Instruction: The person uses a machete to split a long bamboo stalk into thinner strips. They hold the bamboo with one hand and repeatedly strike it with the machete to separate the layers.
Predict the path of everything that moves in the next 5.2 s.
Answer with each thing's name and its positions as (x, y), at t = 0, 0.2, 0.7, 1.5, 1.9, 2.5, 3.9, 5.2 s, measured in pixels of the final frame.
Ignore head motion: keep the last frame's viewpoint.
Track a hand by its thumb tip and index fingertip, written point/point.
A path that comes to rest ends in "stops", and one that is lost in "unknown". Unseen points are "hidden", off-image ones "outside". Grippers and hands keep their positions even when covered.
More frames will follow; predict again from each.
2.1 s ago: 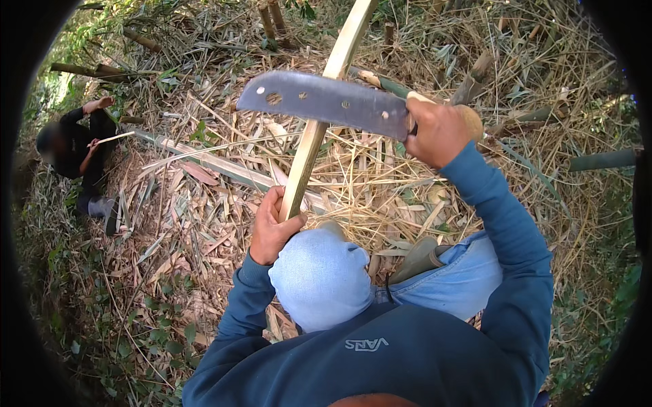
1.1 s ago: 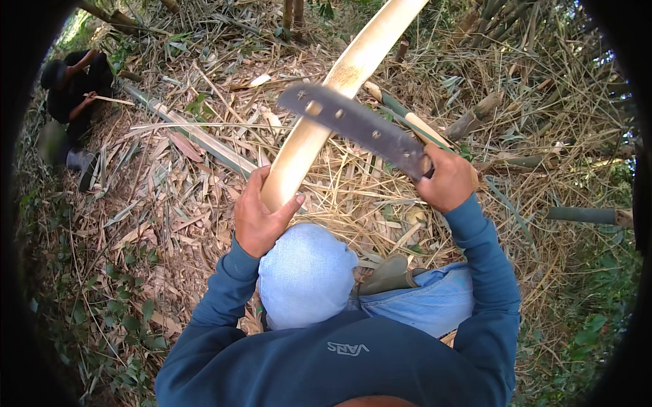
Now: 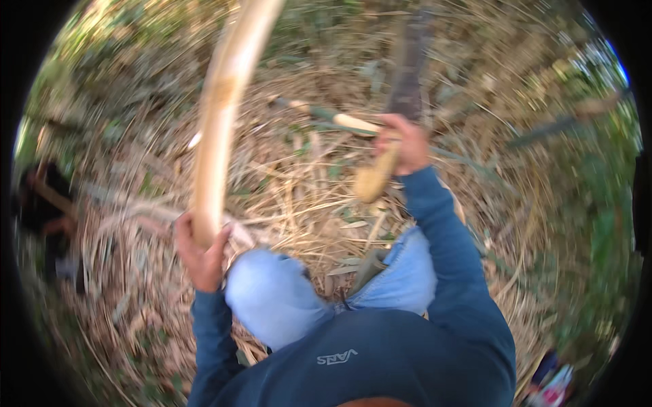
machete with wooden handle: (405, 102) (367, 116) (369, 106) (374, 107) (366, 109) (355, 107) (400, 77) (264, 181)
split half of a bamboo stalk: (225, 90) (217, 25) (319, 2) (314, 23) (282, 41) (305, 12) (409, 89) (256, 52)
left hand: (227, 227)/(199, 212) (190, 172)/(198, 153) (246, 155)/(293, 134) (282, 150)/(294, 139) (240, 125)/(268, 132) (268, 136)/(238, 117) (329, 185)/(333, 161) (262, 215)/(251, 178)
right hand: (383, 116)/(384, 123) (348, 121)/(353, 132) (354, 115)/(356, 124) (363, 115)/(365, 124) (359, 117)/(363, 125) (347, 118)/(350, 129) (405, 97)/(376, 98) (290, 163)/(318, 156)

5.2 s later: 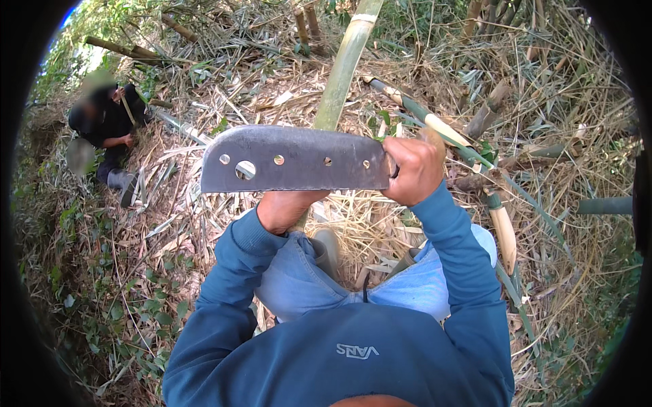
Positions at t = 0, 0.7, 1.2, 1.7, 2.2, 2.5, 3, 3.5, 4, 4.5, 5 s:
machete with wooden handle: (336, 161) (384, 95) (391, 102) (345, 136) (335, 149) (344, 143) (376, 90) (386, 84) (415, 71) (347, 117) (361, 109)
split half of a bamboo stalk: (359, 31) (386, 38) (403, 43) (363, 39) (355, 28) (359, 26) (374, 30) (393, 39) (378, 58) (372, 66) (384, 59)
left hand: (323, 192)/(325, 153) (327, 205)/(325, 141) (325, 205)/(329, 144) (327, 181)/(341, 149) (332, 181)/(335, 157) (330, 182)/(330, 145) (333, 188)/(324, 131) (330, 197)/(330, 139) (323, 193)/(339, 139) (324, 194)/(345, 150) (324, 198)/(348, 147)
right hand: (367, 153)/(398, 154) (406, 121)/(428, 128) (416, 119)/(437, 125) (389, 157)/(402, 151) (372, 160)/(394, 155) (376, 156)/(401, 154) (397, 120)/(419, 131) (410, 107)/(427, 117) (426, 106)/(433, 113) (382, 135)/(405, 136) (395, 119)/(413, 125)

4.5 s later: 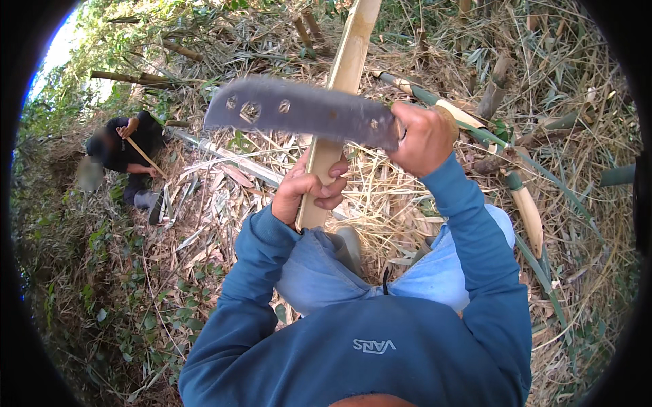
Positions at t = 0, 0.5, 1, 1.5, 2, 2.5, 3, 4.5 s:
machete with wooden handle: (336, 115) (350, 105) (365, 88) (392, 55) (471, 58) (453, 59) (474, 65) (471, 56)
split half of a bamboo stalk: (349, 61) (360, 51) (383, 37) (375, 66) (370, 54) (375, 40) (421, 57) (444, 56)
left hand: (321, 192)/(339, 147) (322, 196)/(342, 144) (322, 203)/(347, 150) (315, 206)/(351, 153) (328, 191)/(318, 137) (339, 171)/(306, 123) (358, 173)/(335, 143) (411, 169)/(387, 104)
right hand: (373, 127)/(398, 124) (384, 109)/(406, 112) (397, 92)/(422, 99) (408, 85)/(426, 94) (447, 76)/(452, 91) (438, 73)/(432, 86) (450, 66)/(450, 84) (457, 79)/(428, 79)

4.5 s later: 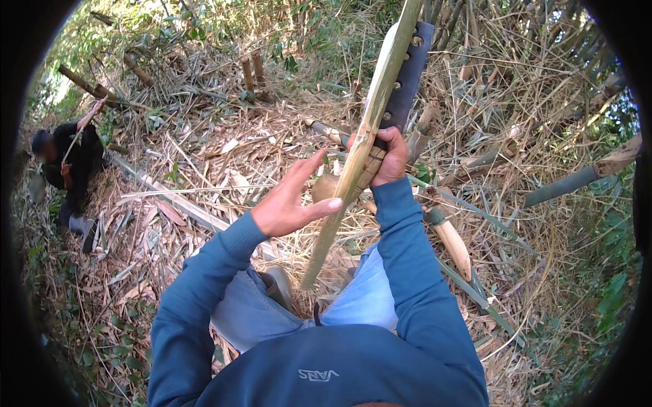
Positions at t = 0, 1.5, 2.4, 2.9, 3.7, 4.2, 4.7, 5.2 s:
machete with wooden handle: (397, 110) (334, 104) (383, 92) (403, 100) (353, 133) (371, 133) (390, 124) (436, 130)
split half of a bamboo stalk: (374, 110) (283, 106) (293, 129) (275, 142) (274, 119) (280, 125) (292, 141) (290, 151)
left hand: (339, 205)/(320, 150) (264, 156)/(250, 117) (254, 180)/(253, 135) (242, 192)/(239, 150) (261, 163)/(239, 130) (261, 168)/(241, 135) (270, 179)/(253, 146) (280, 180)/(268, 168)
right hand: (383, 129)/(358, 130) (345, 133)/(362, 135) (384, 129)/(394, 133) (399, 125)/(404, 131) (373, 163)/(384, 162) (388, 156)/(400, 156) (403, 150)/(412, 155) (418, 142)/(416, 155)

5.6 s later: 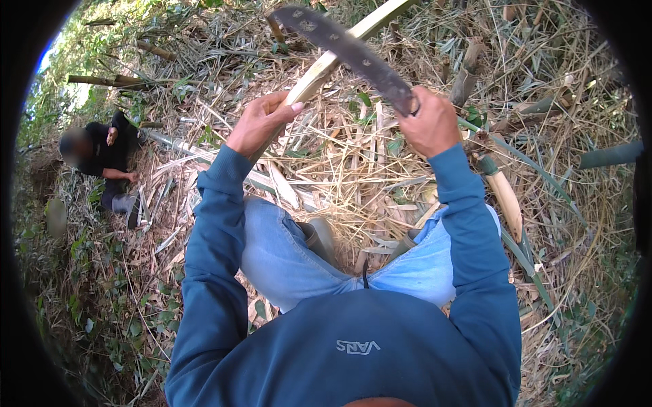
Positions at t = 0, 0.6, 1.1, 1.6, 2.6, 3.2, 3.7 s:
machete with wooden handle: (367, 63) (338, 85) (400, 36) (375, 50) (430, 37) (363, 69) (463, 38)
split half of a bamboo stalk: (314, 77) (307, 79) (313, 78) (309, 71) (300, 75) (296, 74) (301, 85)
left hand: (301, 106)/(301, 102) (295, 110)/(296, 101) (294, 121)/(291, 104) (296, 113)/(280, 94) (288, 120)/(262, 93) (287, 117)/(262, 91) (284, 131)/(263, 98)
right hand: (395, 103)/(410, 105) (378, 104)/(393, 99) (415, 76)/(427, 82) (402, 88)/(412, 89) (428, 70)/(435, 78) (392, 89)/(406, 91) (454, 67)/(457, 78)

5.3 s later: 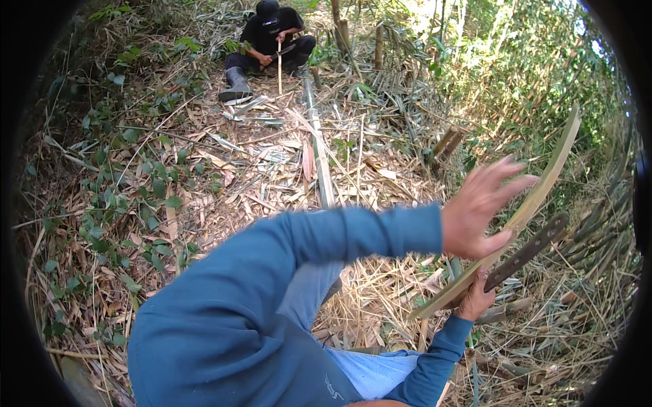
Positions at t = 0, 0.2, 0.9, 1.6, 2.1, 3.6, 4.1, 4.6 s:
machete with wooden handle: (504, 271) (485, 272) (474, 254) (510, 291) (516, 297) (516, 336) (514, 292) (502, 256)
split half of a bamboo stalk: (509, 232) (462, 267) (466, 187) (485, 268) (474, 270) (474, 283) (469, 220) (477, 246)
left hand: (511, 249)/(534, 188) (453, 286)/(450, 279) (423, 218)/(429, 202) (415, 271)/(423, 257) (399, 264)/(412, 255) (454, 303)/(463, 280) (467, 244)/(465, 214) (445, 268)/(458, 251)
right hand: (483, 266)/(478, 272) (467, 269)/(464, 270) (456, 277)/(461, 285) (492, 314)/(495, 322) (507, 323)/(506, 332) (518, 323)/(507, 325) (492, 297)/(491, 302) (487, 289)/(494, 296)

